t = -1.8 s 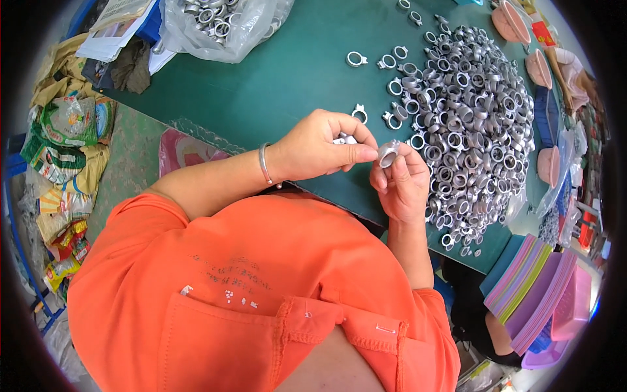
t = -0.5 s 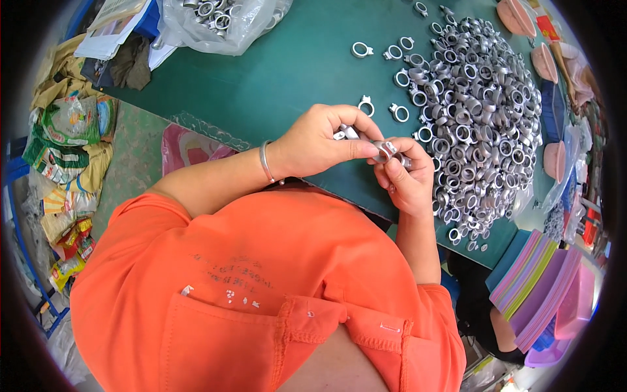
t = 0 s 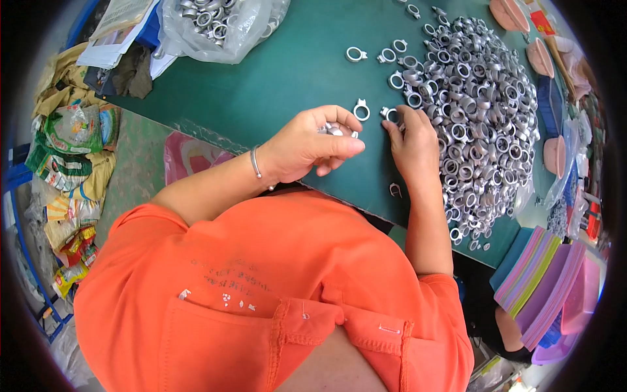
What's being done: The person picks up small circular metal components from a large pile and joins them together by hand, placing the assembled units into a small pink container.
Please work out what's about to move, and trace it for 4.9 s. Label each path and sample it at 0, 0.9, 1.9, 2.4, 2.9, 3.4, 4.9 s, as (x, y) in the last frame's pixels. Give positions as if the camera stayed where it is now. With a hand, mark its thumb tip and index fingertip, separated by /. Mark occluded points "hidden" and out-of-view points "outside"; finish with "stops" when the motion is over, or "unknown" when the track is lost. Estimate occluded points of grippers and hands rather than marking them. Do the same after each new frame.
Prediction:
handful of silver metal rings: (334, 130) (333, 142) (309, 133) (327, 123) (312, 149) (181, 171) hidden
silver metal ring: (393, 116) (374, 151) hidden hidden hidden hidden hidden
silver metal ring: (355, 54) (355, 54) (355, 54) (355, 54) (355, 54) (349, 73) (361, 86)
left hand: (354, 140)/(352, 139) (360, 133)/(360, 144) (326, 110)/(329, 109) (354, 130)/(355, 127) (321, 102)/(336, 118) (176, 155)/(182, 154) (319, 110)/(325, 119)
right hand: (392, 122)/(400, 110) (360, 159)/(381, 137) (385, 91)/(394, 89) (365, 141)/(373, 130) (314, 145)/(317, 128) (351, 83)/(360, 80) (367, 96)/(367, 82)

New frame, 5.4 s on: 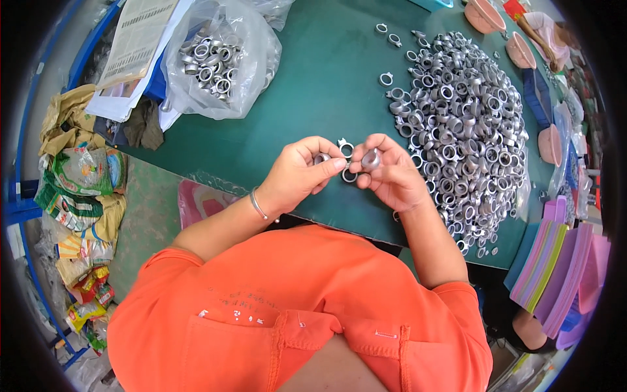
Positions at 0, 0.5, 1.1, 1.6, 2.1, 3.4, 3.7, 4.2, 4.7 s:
silver metal ring: (386, 79) (386, 79) (386, 79) (386, 79) (386, 79) (351, 115) (376, 148) (372, 159) (359, 164)
silver metal ring: hidden hidden hidden hidden (401, 173) (390, 144) (393, 160) (392, 172) hidden
handful of silver metal rings: (320, 159) (309, 155) (332, 157) (319, 168) hidden hidden (338, 143) (337, 175) (334, 164)
left hand: (341, 162)/(339, 161) (332, 157)/(331, 156) (357, 170)/(354, 164) (340, 143)/(337, 141) (376, 78)/(371, 71) (346, 125)/(348, 116) (363, 155)/(365, 150) (358, 148)/(371, 151) (354, 160)/(368, 154)
right hand: (378, 160)/(364, 146) (385, 108)/(385, 106) (371, 161)/(367, 153) (382, 129)/(392, 127) (400, 184)/(403, 174) (394, 150)/(404, 145) (393, 165)/(400, 159) (394, 168)/(384, 163) (400, 129)/(402, 125)

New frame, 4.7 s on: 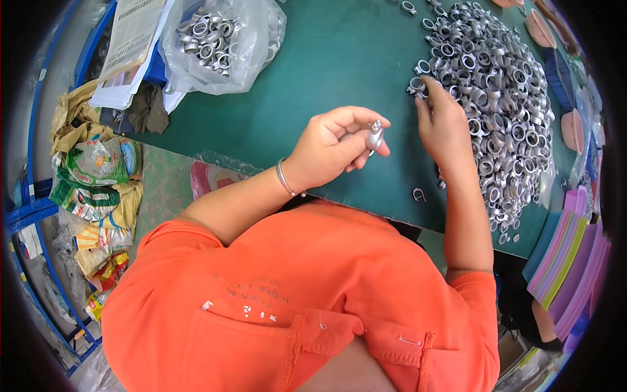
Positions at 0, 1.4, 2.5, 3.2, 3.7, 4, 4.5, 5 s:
silver metal ring: (360, 126) (360, 126) (360, 126) (347, 142) (361, 141) (363, 134) (367, 145) hidden
silver metal ring: (366, 151) (366, 151) (366, 151) (372, 157) (398, 160) hidden hidden hidden
handful of silver metal rings: (348, 137) (333, 154) hidden hidden hidden hidden hidden hidden
handful of silver metal rings: hidden hidden (398, 175) (387, 163) (413, 165) (425, 171) (425, 162) (195, 195)
left hand: (370, 132)/(385, 126) (353, 151)/(355, 125) (276, 210)/(273, 209) (346, 146)/(344, 138) (359, 153)/(360, 134) (367, 138)/(368, 127) (358, 135)/(377, 144) (192, 177)/(198, 178)
right hand: (419, 100)/(422, 97) (369, 127)/(374, 117) (395, 170)/(401, 143) (367, 165)/(387, 161) (400, 171)/(412, 148) (444, 157)/(425, 144) (446, 141)/(426, 129) (339, 162)/(339, 150)

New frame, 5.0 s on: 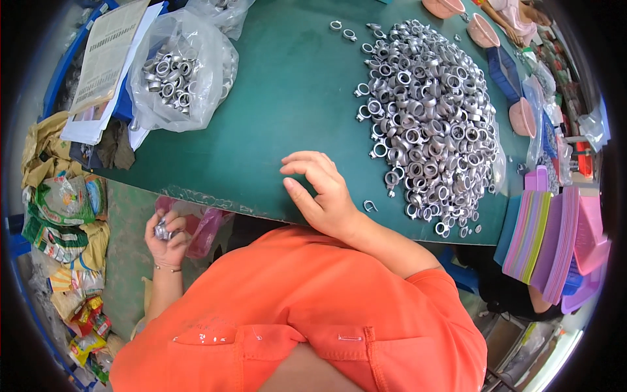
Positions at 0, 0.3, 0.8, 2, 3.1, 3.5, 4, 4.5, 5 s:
silver metal ring: hidden hidden hidden (336, 134) (336, 134) (339, 141) (359, 162) hidden hidden
silver metal ring: hidden hidden hidden hidden (328, 150) (322, 150) (333, 163) (306, 143) (302, 136)
left hand: (159, 213)/(164, 214) (191, 224)/(197, 226) (244, 228)/(243, 223) (331, 164)/(334, 162) (307, 161)/(315, 151) (317, 158)/(322, 151) (319, 158)/(331, 155) (312, 144)/(319, 134) (296, 130)/(307, 120)
right hand: (290, 185)/(288, 173) (385, 116)/(381, 104) (386, 136)/(399, 124) (361, 169)/(357, 162) (370, 170)/(369, 159) (347, 152)/(345, 145) (367, 163)/(355, 150) (335, 121)/(334, 113) (345, 118)/(347, 112)

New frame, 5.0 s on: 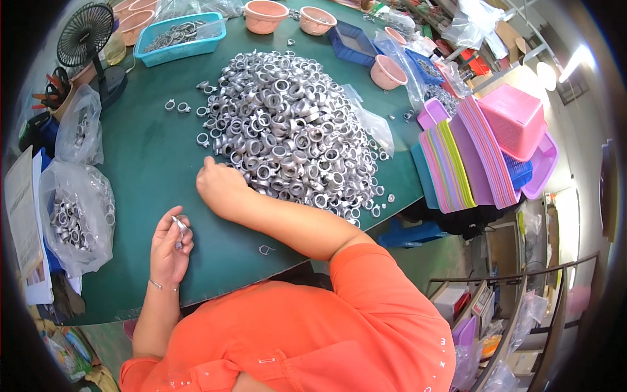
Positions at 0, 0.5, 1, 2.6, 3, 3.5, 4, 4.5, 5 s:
silver metal ring: (180, 225) (188, 223) (197, 227) hidden hidden hidden hidden hidden hidden
silver metal ring: hidden hidden (217, 219) (214, 223) (218, 245) (223, 247) (222, 240) hidden hidden
handful of silver metal rings: hidden hidden (190, 243) (187, 247) (188, 252) (188, 256) (193, 258) (195, 247) (196, 248)
left hand: (173, 224)/(179, 209) (172, 219)/(184, 211) (179, 218)/(188, 217) (197, 234)/(194, 228) (203, 240)/(207, 231) (208, 247)/(207, 238) (212, 247)/(207, 241) (191, 223)/(201, 227) (204, 231)/(210, 230)
right hand: (211, 185)/(211, 178) (222, 213)/(219, 208) (218, 224)/(215, 206) (218, 233)/(217, 216) (219, 254)/(218, 235) (224, 256)/(223, 236) (228, 247)/(223, 232) (206, 170)/(203, 160) (204, 218)/(202, 198)

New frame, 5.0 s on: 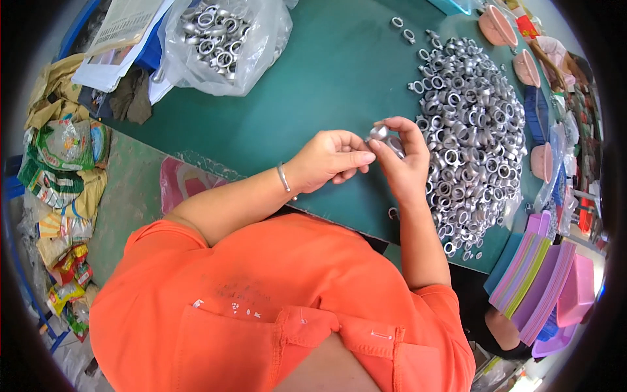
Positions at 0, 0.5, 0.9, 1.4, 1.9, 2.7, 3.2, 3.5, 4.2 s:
handful of silver metal rings: (343, 161) (347, 164) (351, 174) (344, 177) (334, 177) hidden hidden hidden hidden
silver metal ring: (378, 133) (377, 165) (389, 182) (371, 178) (366, 181) hidden hidden hidden hidden
silver metal ring: hidden hidden hidden hidden (390, 177) (372, 186) (363, 188) (366, 191) (353, 176)
broken U-shaped metal piece: (393, 214) (393, 214) (393, 214) (393, 214) hidden hidden hidden hidden (383, 189)
left hand: (367, 154)/(368, 156) (371, 173)/(372, 167) (374, 181)/(374, 171) (366, 195)/(376, 165) (354, 191)/(367, 147) (228, 203)/(227, 197) (295, 207)/(300, 185) (366, 179)/(368, 174) (348, 159)/(356, 161)
right hand: (372, 142)/(385, 124) (386, 173)/(388, 160) (393, 177)/(392, 169) (412, 187)/(416, 184) (391, 180)/(401, 177) (365, 201)/(373, 190) (356, 196)/(379, 177) (383, 202)/(400, 198) (389, 192)/(394, 182)

